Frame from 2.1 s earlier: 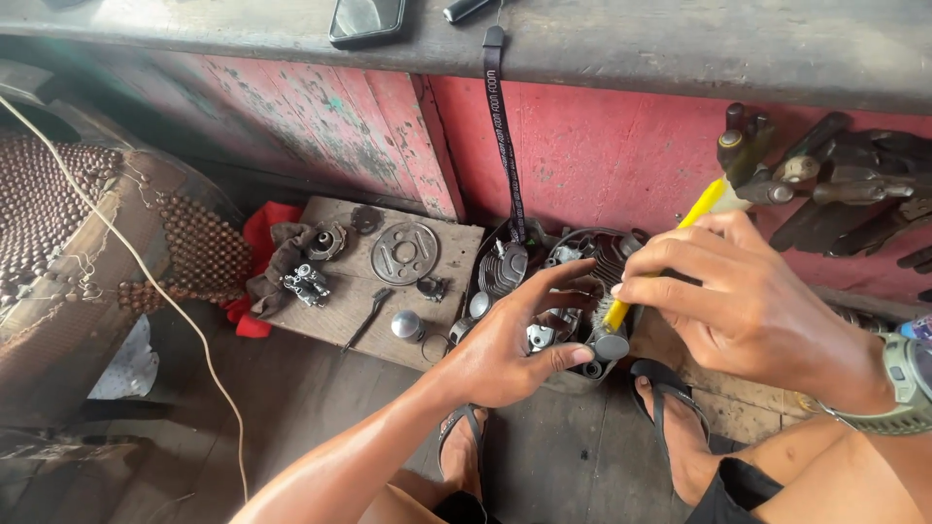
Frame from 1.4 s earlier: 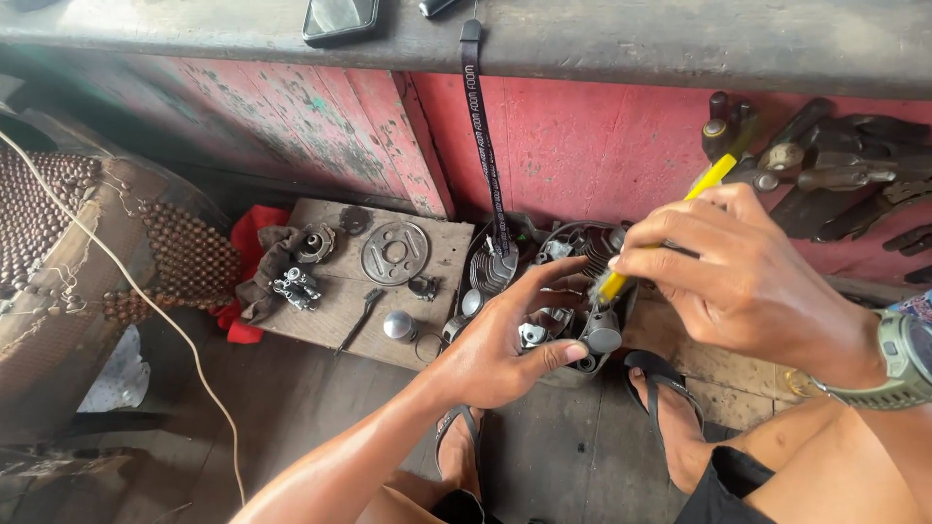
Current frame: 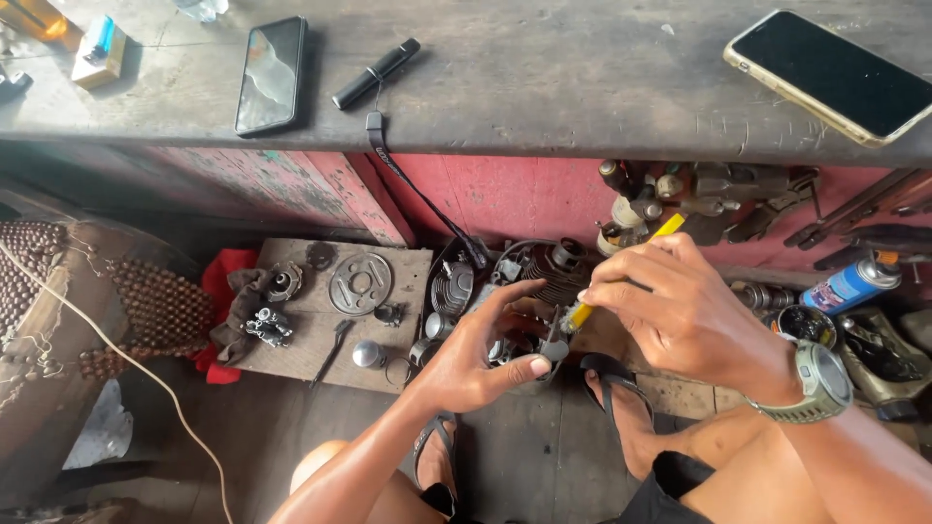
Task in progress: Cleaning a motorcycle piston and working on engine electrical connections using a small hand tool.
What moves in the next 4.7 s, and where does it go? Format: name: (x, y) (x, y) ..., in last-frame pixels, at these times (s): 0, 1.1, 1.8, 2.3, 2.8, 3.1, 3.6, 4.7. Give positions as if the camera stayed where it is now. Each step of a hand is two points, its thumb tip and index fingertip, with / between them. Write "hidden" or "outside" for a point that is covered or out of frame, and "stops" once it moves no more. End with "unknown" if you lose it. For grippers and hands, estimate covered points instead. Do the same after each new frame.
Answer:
yellow toothbrush: (623, 272) (594, 297) (614, 297) (860, 220) (701, 317) (617, 350) (871, 175) (635, 338)
thin metal piston ring: (553, 329) (537, 348) (530, 347) (524, 345) (522, 342) (523, 348) (539, 339) (555, 366)
left hand: (546, 363)/(543, 283) (530, 375)/(538, 305) (524, 371)/(534, 304) (518, 369)/(529, 301) (516, 366)/(528, 300) (513, 375)/(526, 307) (532, 369)/(540, 303) (547, 397)/(557, 318)
right hand: (608, 296)/(588, 301) (583, 315)/(569, 316) (592, 318)/(566, 315) (842, 209)/(838, 197) (654, 313)/(643, 254) (598, 376)/(555, 329) (889, 193)/(867, 178) (613, 358)/(595, 350)

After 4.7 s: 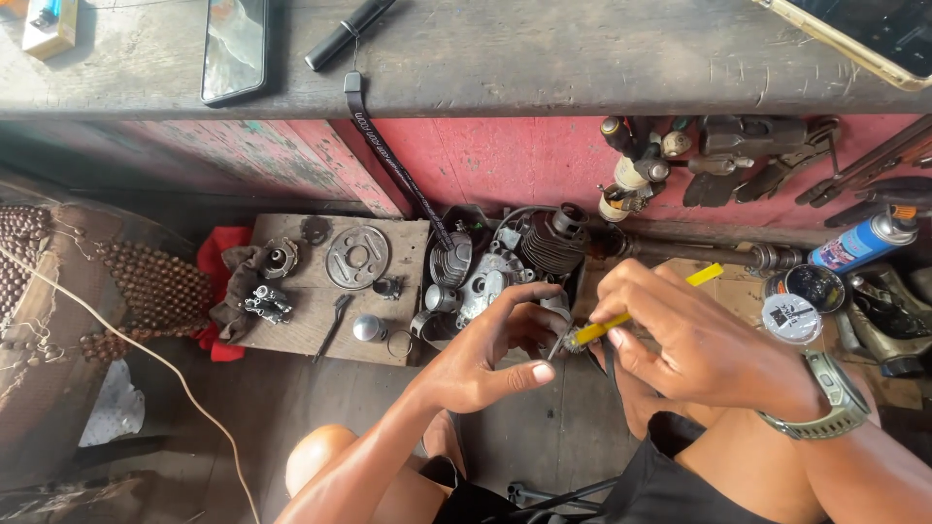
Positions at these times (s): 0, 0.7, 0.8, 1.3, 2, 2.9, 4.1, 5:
yellow toothbrush: (641, 309) (649, 292) (641, 298) (647, 293) (697, 265) (665, 275) (670, 265) (638, 257)
thin metal piston ring: (558, 341) (554, 344) (555, 348) (557, 347) (600, 311) (580, 327) (578, 325) (553, 308)
left hand: (550, 373)/(559, 290) (547, 379)/(553, 291) (548, 382)/(554, 292) (549, 380)/(554, 293) (595, 342)/(598, 265) (575, 355)/(577, 276) (572, 358)/(577, 275) (546, 334)/(565, 281)
right hand: (618, 330)/(600, 321) (614, 320)/(604, 319) (613, 326)/(600, 326) (618, 323)/(601, 324) (668, 296)/(654, 299) (636, 305)/(621, 304) (633, 299)/(621, 300) (611, 284)/(598, 273)

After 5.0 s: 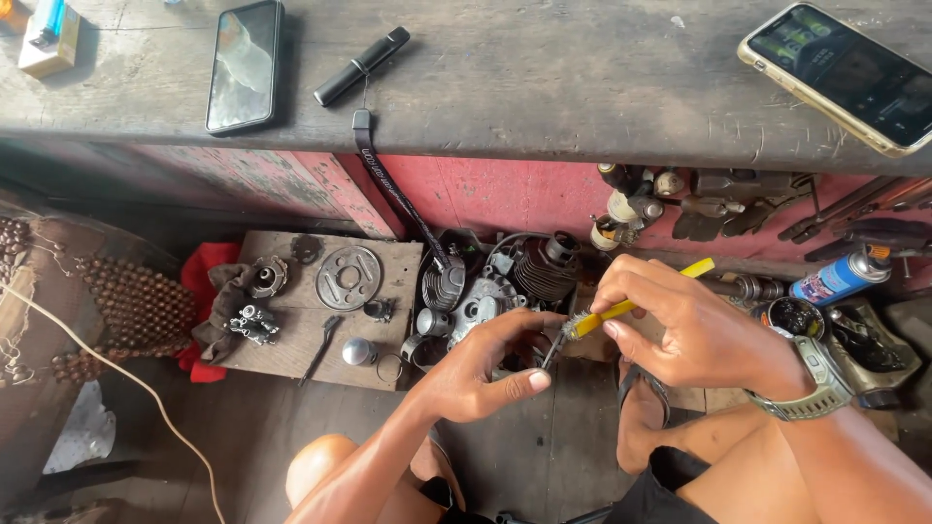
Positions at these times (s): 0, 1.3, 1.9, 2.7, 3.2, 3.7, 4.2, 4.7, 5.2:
yellow toothbrush: (636, 298) (590, 330) (581, 308) (550, 316) (556, 312) (548, 325) (530, 346) (528, 344) (537, 338)
thin metal piston ring: (553, 348) (531, 383) (530, 367) (502, 394) (507, 396) (505, 409) (494, 417) (490, 408) (491, 405)
left hand: (547, 376)/(565, 319) (532, 409)/(543, 342) (525, 393)/(539, 333) (500, 426)/(509, 356) (508, 425)/(513, 356) (506, 436)/(512, 369) (497, 446)/(502, 375) (493, 439)/(499, 373) (493, 431)/(499, 364)
right hand: (610, 324)/(597, 313) (575, 353)/(556, 354) (569, 337)/(552, 341) (537, 346)/(524, 350) (541, 342)/(529, 345) (532, 351)/(522, 356) (521, 367)/(507, 380) (521, 363)/(500, 378) (528, 356)/(507, 372)

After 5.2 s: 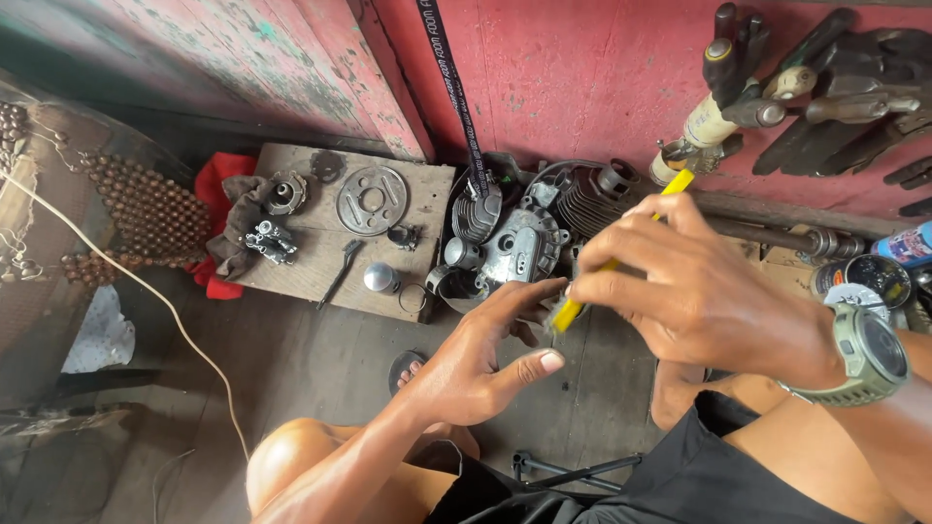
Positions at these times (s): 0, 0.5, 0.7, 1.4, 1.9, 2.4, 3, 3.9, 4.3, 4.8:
yellow toothbrush: (622, 250) (629, 239) (631, 224) (618, 252) (613, 252) (611, 258) (617, 244) (623, 236) (606, 267) (619, 260)
thin metal piston ring: (555, 327) (557, 324) (558, 319) (556, 319) (552, 320) (553, 339) (555, 334) (551, 328) (549, 315) (546, 308)
left hand: (560, 356)/(564, 282) (558, 358)/(563, 285) (557, 357)/(561, 285) (557, 352)/(565, 283) (553, 349)/(565, 287) (566, 379)/(565, 285) (565, 373)/(561, 285) (563, 363)/(560, 280) (562, 360)/(558, 275) (559, 356)/(554, 271)
right hand: (605, 273)/(580, 289) (612, 267)/(583, 284) (621, 256)/(588, 274) (602, 273)/(581, 285) (602, 273)/(578, 286) (590, 290)/(578, 291) (609, 268)/(579, 281) (616, 269)/(582, 288) (592, 289)/(570, 303) (603, 285)/(573, 297)

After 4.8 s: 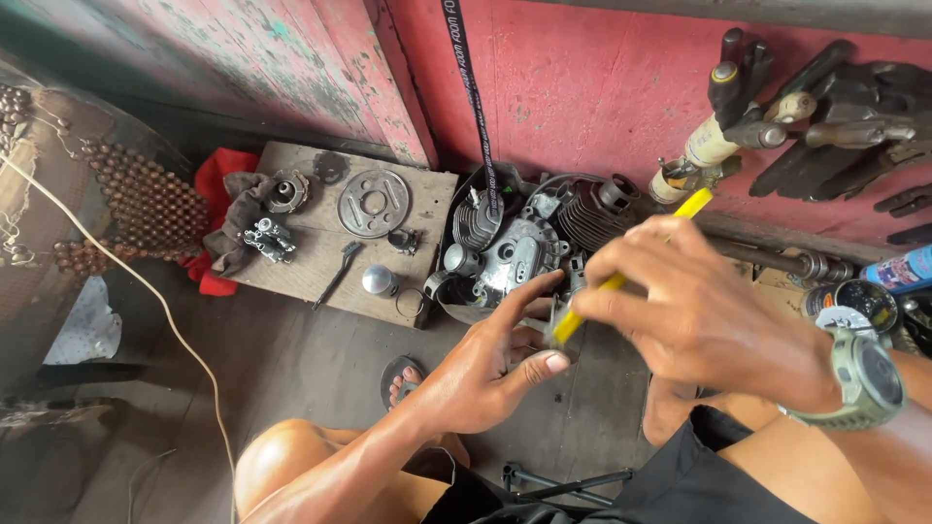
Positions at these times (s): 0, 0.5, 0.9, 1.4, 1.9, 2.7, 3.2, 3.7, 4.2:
yellow toothbrush: (628, 269) (637, 249) (627, 275) (633, 276) (637, 275) (647, 290) (650, 276) (644, 285) (649, 279)
thin metal piston ring: (553, 314) (552, 335) (549, 318) (549, 317) (546, 317) (551, 323) stops
left hand: (565, 361)/(561, 278) (574, 375)/(568, 287) (570, 365)/(560, 277) (570, 361)/(566, 280) (567, 350)/(560, 273) (571, 366)/(566, 275) (572, 371)/(566, 275) (572, 369)/(561, 280) (574, 382)/(564, 276)
right hand: (610, 293)/(581, 303) (616, 279)/(588, 288) (612, 292)/(581, 302) (601, 299)/(579, 301) (592, 306)/(573, 297) (598, 311)/(582, 306) (596, 306)/(582, 297) (592, 311)/(578, 301) (598, 299)/(588, 286)

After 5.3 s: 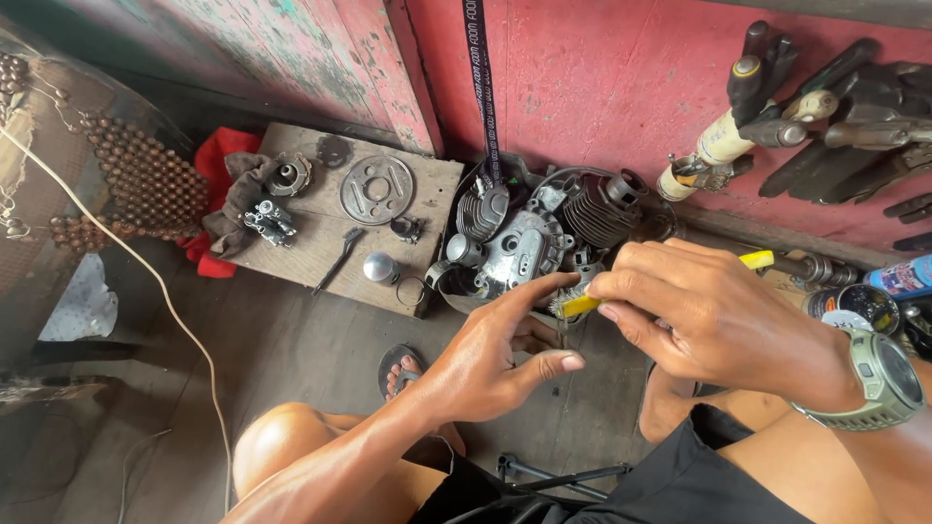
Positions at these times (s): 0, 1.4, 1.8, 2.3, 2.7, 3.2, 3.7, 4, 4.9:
yellow toothbrush: (663, 284) (672, 284) (668, 295) (679, 277) (665, 306) (653, 309) (659, 297) (656, 313) (656, 305)
thin metal piston ring: (562, 320) (562, 319) (559, 312) (554, 295) (560, 302) (567, 318) (568, 322) (571, 326) (566, 310)
left hand: (584, 363)/(577, 277) (582, 357)/(572, 280) (583, 354)/(573, 280) (569, 346)/(558, 254) (576, 352)/(554, 251) (580, 362)/(567, 269) (580, 362)/(570, 279) (579, 365)/(572, 280) (577, 353)/(582, 284)
right hand: (605, 308)/(593, 293) (609, 310)/(601, 301) (607, 322)/(597, 308) (621, 295)/(615, 288) (611, 325)/(616, 314) (594, 327)/(607, 322) (593, 323)/(610, 322) (594, 331)/(606, 325) (596, 330)/(604, 321)

